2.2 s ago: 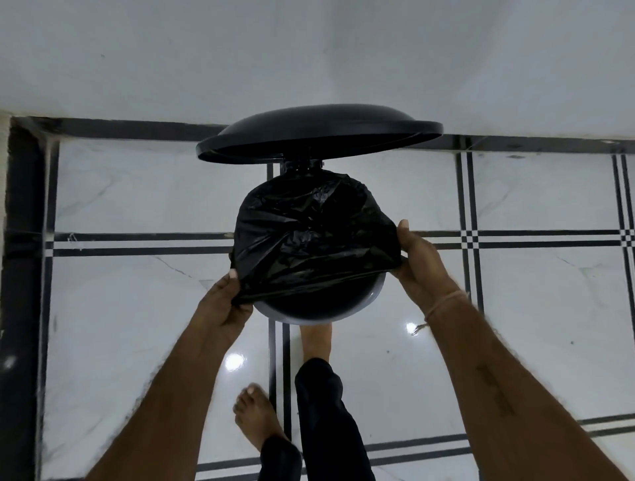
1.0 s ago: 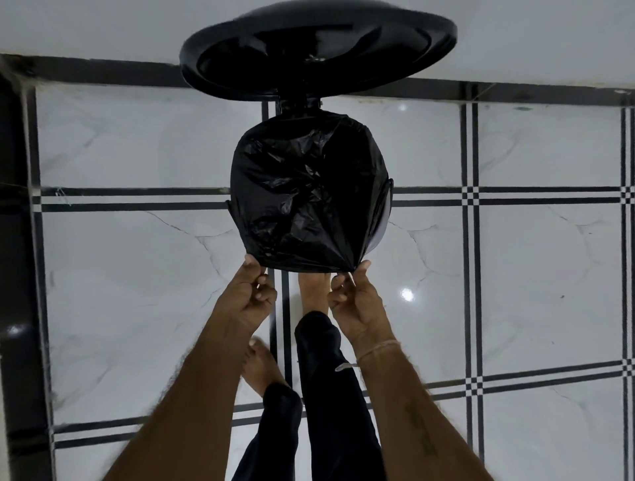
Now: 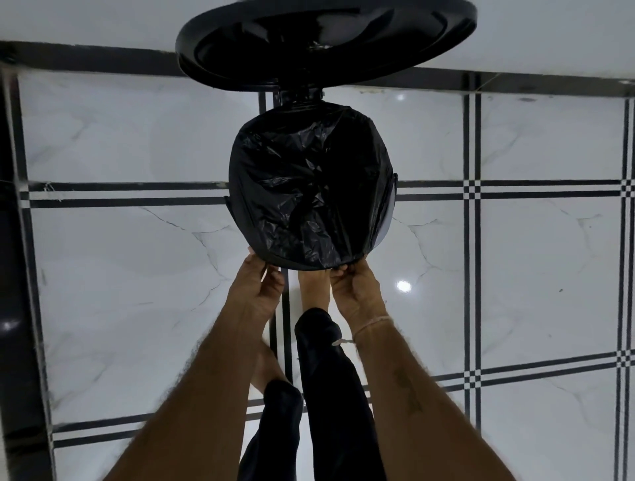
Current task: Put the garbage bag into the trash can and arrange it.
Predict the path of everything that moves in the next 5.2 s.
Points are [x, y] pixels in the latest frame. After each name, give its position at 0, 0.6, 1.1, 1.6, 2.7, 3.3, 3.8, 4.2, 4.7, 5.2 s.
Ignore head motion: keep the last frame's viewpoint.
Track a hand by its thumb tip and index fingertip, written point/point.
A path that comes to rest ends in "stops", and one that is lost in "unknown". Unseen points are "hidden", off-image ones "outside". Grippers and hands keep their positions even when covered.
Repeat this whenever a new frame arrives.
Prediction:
left hand: [264, 244]/[268, 250] [247, 236]/[263, 242] [242, 222]/[256, 227] [233, 224]/[257, 222] [239, 225]/[254, 228] [229, 160]/[241, 168] [235, 128]/[253, 156] [231, 130]/[239, 171] [228, 131]/[236, 172] [231, 133]/[242, 168]
right hand: [354, 247]/[346, 251] [383, 242]/[376, 241] [400, 208]/[387, 218] [399, 214]/[372, 214] [400, 214]/[376, 217] [384, 141]/[385, 155] [338, 101]/[338, 116] [280, 157]/[276, 144] [271, 134]/[268, 139] [271, 160]/[263, 164]

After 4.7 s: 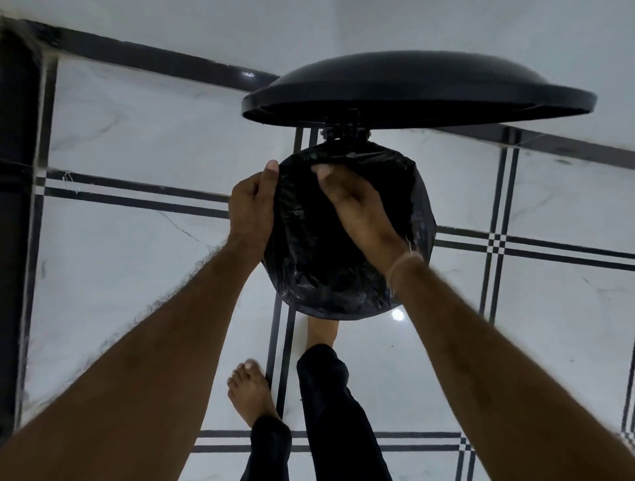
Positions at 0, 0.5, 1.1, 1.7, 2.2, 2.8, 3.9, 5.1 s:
left hand: [272, 162]/[272, 204] [275, 164]/[279, 200] [274, 164]/[255, 204] [275, 164]/[254, 206] [274, 164]/[266, 210] [274, 163]/[273, 209] [267, 269]/[289, 272] [274, 280]/[293, 272]
right hand: [319, 174]/[311, 175] [312, 198]/[300, 198] [305, 242]/[299, 250] [328, 237]/[324, 242] [341, 190]/[344, 178] [312, 229]/[313, 200] [376, 285]/[380, 267] [419, 284]/[398, 279]

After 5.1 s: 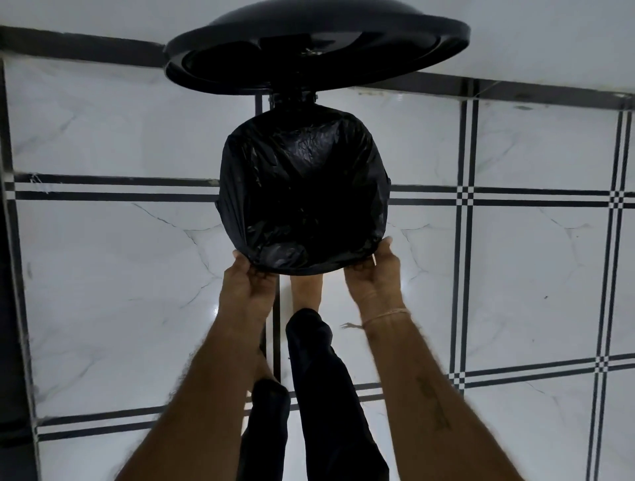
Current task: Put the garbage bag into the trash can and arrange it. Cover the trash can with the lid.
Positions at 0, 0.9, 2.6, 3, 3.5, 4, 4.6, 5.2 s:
round black trash can lid: [316, 46] [316, 46] [316, 46] [316, 46] [316, 46] [316, 46] [312, 93] [305, 207]
left hand: [244, 248]/[260, 239] [219, 206]/[230, 191] [243, 119]/[249, 130] [220, 143]/[240, 159] [210, 192]/[229, 209] [216, 209]/[234, 229] [170, 75]/[206, 87] [252, 225]/[220, 200]
right hand: [381, 235]/[361, 233] [384, 175]/[373, 183] [335, 101]/[339, 116] [366, 118]/[358, 142] [389, 186]/[372, 196] [396, 214]/[376, 223] [417, 74]/[397, 92] [351, 209]/[383, 179]

